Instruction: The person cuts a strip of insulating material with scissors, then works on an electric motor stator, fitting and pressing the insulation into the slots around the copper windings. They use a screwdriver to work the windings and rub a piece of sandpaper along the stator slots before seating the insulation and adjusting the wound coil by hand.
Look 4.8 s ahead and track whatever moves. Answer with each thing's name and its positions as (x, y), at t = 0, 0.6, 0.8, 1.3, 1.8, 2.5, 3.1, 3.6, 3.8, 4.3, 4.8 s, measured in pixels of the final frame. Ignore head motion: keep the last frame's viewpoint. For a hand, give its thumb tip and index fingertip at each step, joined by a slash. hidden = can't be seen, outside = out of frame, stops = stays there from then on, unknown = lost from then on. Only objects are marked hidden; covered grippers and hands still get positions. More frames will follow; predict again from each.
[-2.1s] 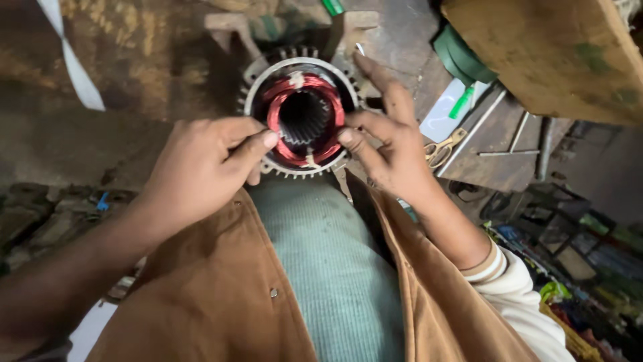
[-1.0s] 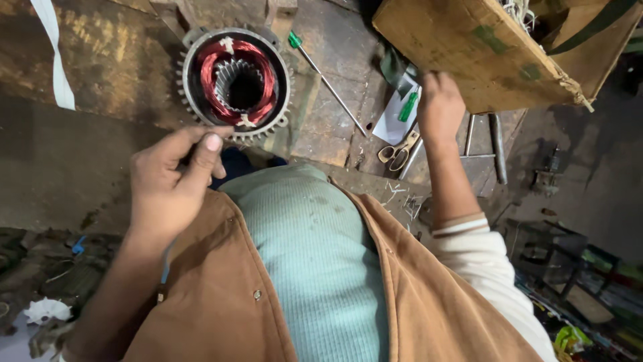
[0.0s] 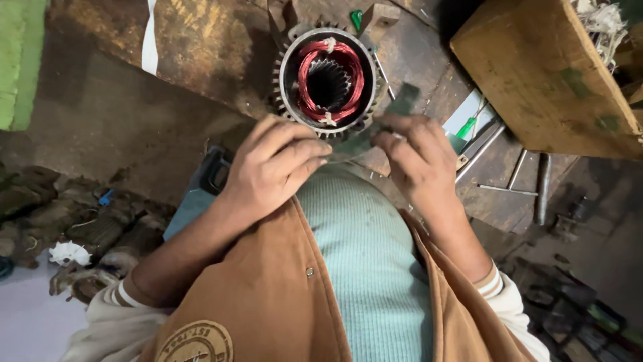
green insulation strip: (360, 143) (328, 116) (322, 111) (329, 102) (334, 84) (344, 69) (333, 84) (325, 83) (320, 88) (338, 106) (342, 110)
left hand: (320, 161)/(322, 151) (288, 127)/(301, 116) (283, 119)/(294, 106) (291, 123)/(301, 112) (288, 110)/(266, 92) (285, 117)/(289, 104) (286, 127)/(280, 108) (311, 137)/(311, 125) (306, 133)/(314, 120) (309, 142)/(326, 129) (317, 140)/(329, 131)
right hand: (388, 144)/(380, 135) (372, 124)/(355, 112) (362, 128)/(346, 110) (365, 134)/(348, 113) (344, 139)/(339, 121) (343, 144)/(332, 123) (348, 150)/(331, 120) (349, 143)/(340, 122) (359, 143)/(348, 121) (377, 121)/(381, 123) (383, 119)/(384, 122)

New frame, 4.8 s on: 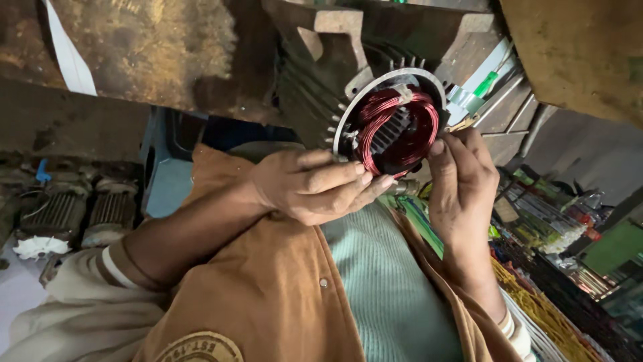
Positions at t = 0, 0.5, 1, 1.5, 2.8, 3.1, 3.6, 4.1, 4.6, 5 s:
green insulation strip: (410, 166) (408, 157) (427, 159) (411, 172) (476, 176) (480, 170) (494, 193) (490, 176) (615, 204) (621, 219)
brass-handled scissors: (468, 122) (468, 122) (468, 122) (468, 122) (462, 165) (485, 184) (495, 196) (533, 190) (498, 217) (483, 212)
left hand: (365, 181)/(385, 178) (359, 178)/(382, 175) (419, 190)/(431, 164) (434, 157)/(428, 147) (507, 167)/(495, 162) (517, 151)/(511, 137) (526, 175)/(524, 167) (533, 222)/(525, 183) (624, 214)/(600, 187) outside/(618, 198)
right hand: (437, 142)/(432, 137) (439, 128)/(429, 155) (424, 156)/(437, 155) (462, 140)/(460, 137) (438, 191)/(446, 189) (452, 209)/(451, 188) (466, 225)/(450, 194) (474, 201)/(478, 191) (474, 254)/(444, 206) (449, 243)/(436, 213)

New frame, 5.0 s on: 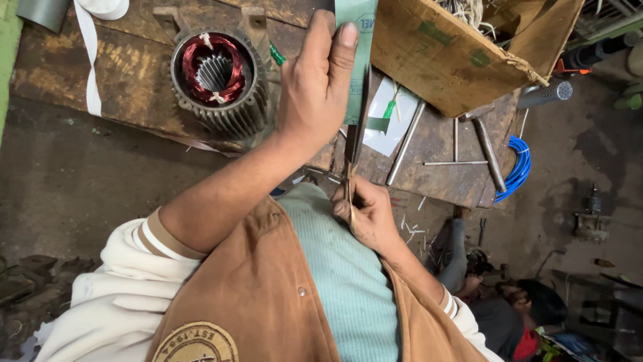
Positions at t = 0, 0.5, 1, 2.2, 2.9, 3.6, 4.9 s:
green insulation strip: (360, 55) (367, 105) (369, 138) (379, 168) (338, 162) (289, 168) (202, 41)
brass-handled scissors: (351, 161) (360, 165) (371, 158) (403, 138) (361, 166) (343, 158) (268, 97)
left hand: (348, 34)/(341, 38) (362, 92)/(351, 94) (380, 111)/(367, 106) (367, 235)/(385, 194) (352, 130)/(344, 128) (309, 141)/(303, 125) (175, 61)/(173, 53)
right hand: (333, 207)/(338, 199) (336, 198)/(343, 198) (355, 205)/(347, 184) (372, 177)/(367, 166) (342, 216)/(355, 197) (348, 181)/(354, 177) (237, 48)/(226, 35)

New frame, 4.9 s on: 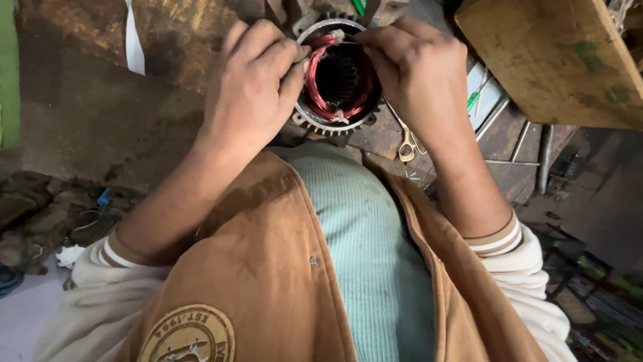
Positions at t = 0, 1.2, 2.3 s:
green insulation strip: (337, 41) (392, 108) (346, 47)
left hand: (299, 63)/(301, 54) (313, 98)/(306, 73) (320, 88)/(304, 53)
right hand: (374, 55)/(367, 36) (391, 99)/(395, 93) (393, 61)/(396, 49)

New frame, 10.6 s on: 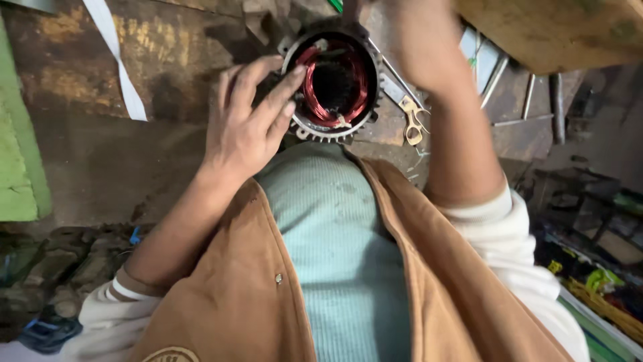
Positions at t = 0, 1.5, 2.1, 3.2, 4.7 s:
green insulation strip: hidden (422, 143) (440, 110) (448, 158) (458, 158)
brass-handled scissors: (408, 105) (408, 105) (392, 101) (435, 140) (448, 155)
left hand: (289, 102)/(297, 70) (413, 112)/(431, 129) (423, 128)/(431, 100) (453, 122)/(452, 118) (465, 137)/(454, 131)

